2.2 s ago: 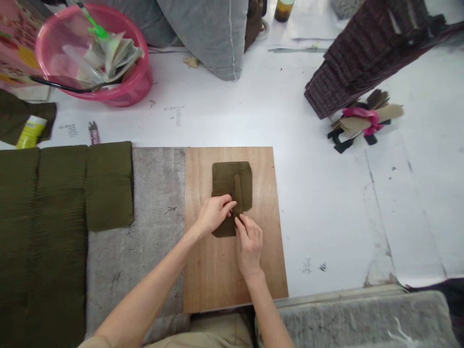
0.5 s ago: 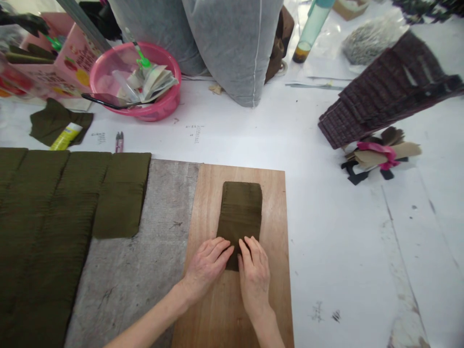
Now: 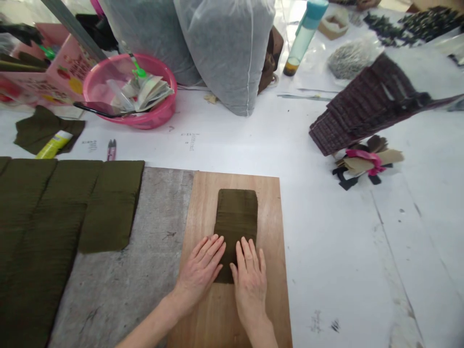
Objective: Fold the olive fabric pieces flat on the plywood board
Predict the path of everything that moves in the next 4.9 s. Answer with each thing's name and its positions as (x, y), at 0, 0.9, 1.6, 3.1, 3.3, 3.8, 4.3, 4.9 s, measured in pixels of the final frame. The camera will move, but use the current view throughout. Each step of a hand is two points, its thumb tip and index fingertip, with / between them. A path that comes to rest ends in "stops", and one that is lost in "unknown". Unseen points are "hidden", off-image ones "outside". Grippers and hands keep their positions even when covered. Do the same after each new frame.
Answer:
stack of olive fabric pieces: (236, 233) (233, 239) (230, 278) (228, 280) (228, 280) (227, 281) (228, 286) (228, 288)
left hand: (218, 258)/(228, 243) (206, 218)/(216, 200) (208, 217)/(216, 201) (222, 225)/(225, 212) (222, 225)/(226, 212) (222, 225)/(226, 212) (221, 224)/(227, 212) (223, 220)/(227, 207)
right hand: (236, 256)/(238, 236) (222, 269)/(227, 245) (220, 265)/(224, 241) (225, 293)/(244, 268) (226, 274)/(247, 251) (219, 267)/(233, 242) (222, 257)/(234, 233) (218, 264)/(226, 239)

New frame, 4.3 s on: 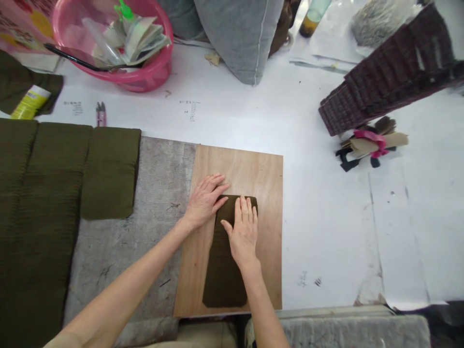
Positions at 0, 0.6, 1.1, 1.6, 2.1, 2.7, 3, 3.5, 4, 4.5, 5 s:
left hand: (225, 197)/(230, 186) (226, 194)/(230, 181) (226, 194)/(230, 181) (226, 194)/(230, 181) (226, 194)/(230, 181) (226, 195)/(230, 181) (229, 201)/(229, 193) (228, 201)/(229, 200) (221, 202)/(223, 199) (216, 270)/(216, 265) (217, 271)/(217, 272)
right hand: (225, 226)/(237, 205) (221, 232)/(229, 211) (219, 238)/(226, 217) (216, 245)/(222, 222) (226, 246)/(238, 224) (238, 253)/(250, 231) (249, 207)/(252, 194) (247, 208)/(250, 209) (260, 217)/(259, 213) (245, 266)/(246, 262) (247, 269)/(247, 271)

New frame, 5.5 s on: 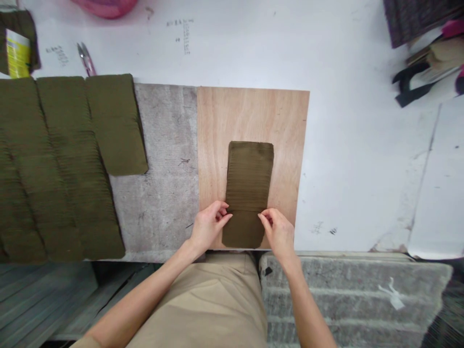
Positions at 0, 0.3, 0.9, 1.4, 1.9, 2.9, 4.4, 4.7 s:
right hand: (262, 215)/(262, 219) (262, 215)/(262, 219) (262, 215)/(263, 219) (263, 212)/(264, 209) (261, 215)/(263, 211) (261, 211)/(262, 214) (262, 211)/(266, 209) (262, 212)/(263, 210)

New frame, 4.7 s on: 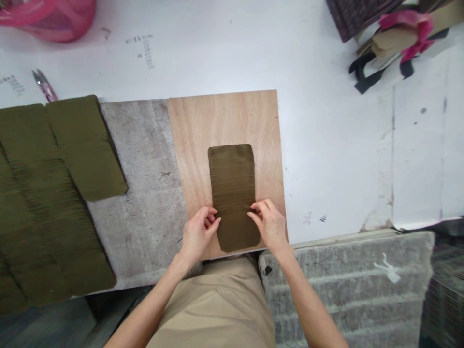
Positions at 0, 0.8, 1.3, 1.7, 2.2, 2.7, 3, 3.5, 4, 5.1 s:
left hand: (218, 219)/(217, 214) (218, 219)/(217, 215) (218, 219)/(217, 213) (217, 217)/(218, 214) (219, 219)/(221, 212) (219, 213)/(215, 217) (219, 213)/(215, 217) (219, 212)/(217, 208) (219, 214)/(221, 216) (220, 210)/(216, 207)
right hand: (251, 212)/(252, 209) (251, 210)/(252, 213) (252, 209)/(252, 207) (252, 208)/(252, 206) (250, 209)/(250, 207) (249, 208)/(253, 211) (250, 208)/(254, 211) (250, 208)/(247, 202) (250, 210)/(248, 209) (250, 211)/(256, 218)

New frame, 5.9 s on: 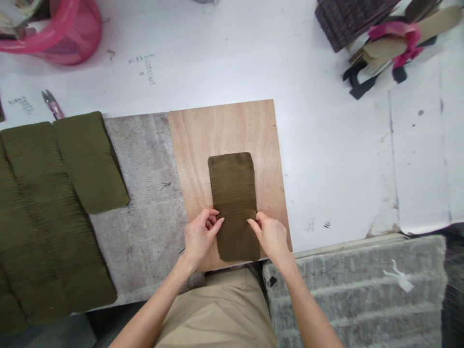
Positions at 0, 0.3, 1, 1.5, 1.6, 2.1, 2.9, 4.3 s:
left hand: (221, 219)/(218, 216) (221, 219)/(218, 215) (220, 220)/(220, 213) (221, 221)/(224, 220) (222, 222)/(223, 220) (221, 231)/(216, 235) (221, 230)/(215, 237) (221, 216)/(224, 212)
right hand: (251, 220)/(257, 226) (252, 217)/(255, 207) (253, 219)/(253, 220) (252, 223)/(250, 218) (251, 221)/(252, 214) (251, 218)/(254, 211) (251, 218)/(254, 214) (251, 218)/(254, 202)

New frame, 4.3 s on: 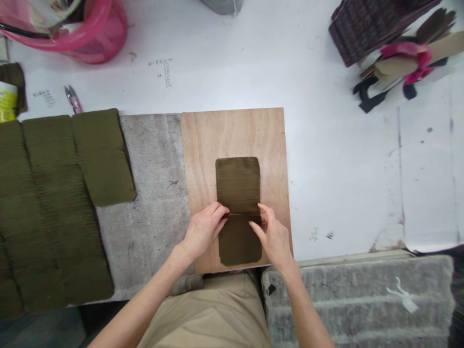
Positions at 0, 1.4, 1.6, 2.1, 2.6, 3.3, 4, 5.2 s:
left hand: (224, 218)/(228, 214) (225, 227)/(216, 238) (225, 228)/(215, 239) (224, 228)/(216, 236) (222, 224)/(218, 218) (224, 218)/(226, 217) (225, 224)/(217, 228) (232, 243)/(230, 251)
right hand: (254, 222)/(258, 207) (255, 221)/(262, 204) (255, 221)/(262, 204) (256, 221)/(262, 204) (256, 219)/(260, 204) (253, 218)/(256, 214) (255, 222)/(258, 218) (255, 221)/(259, 215)

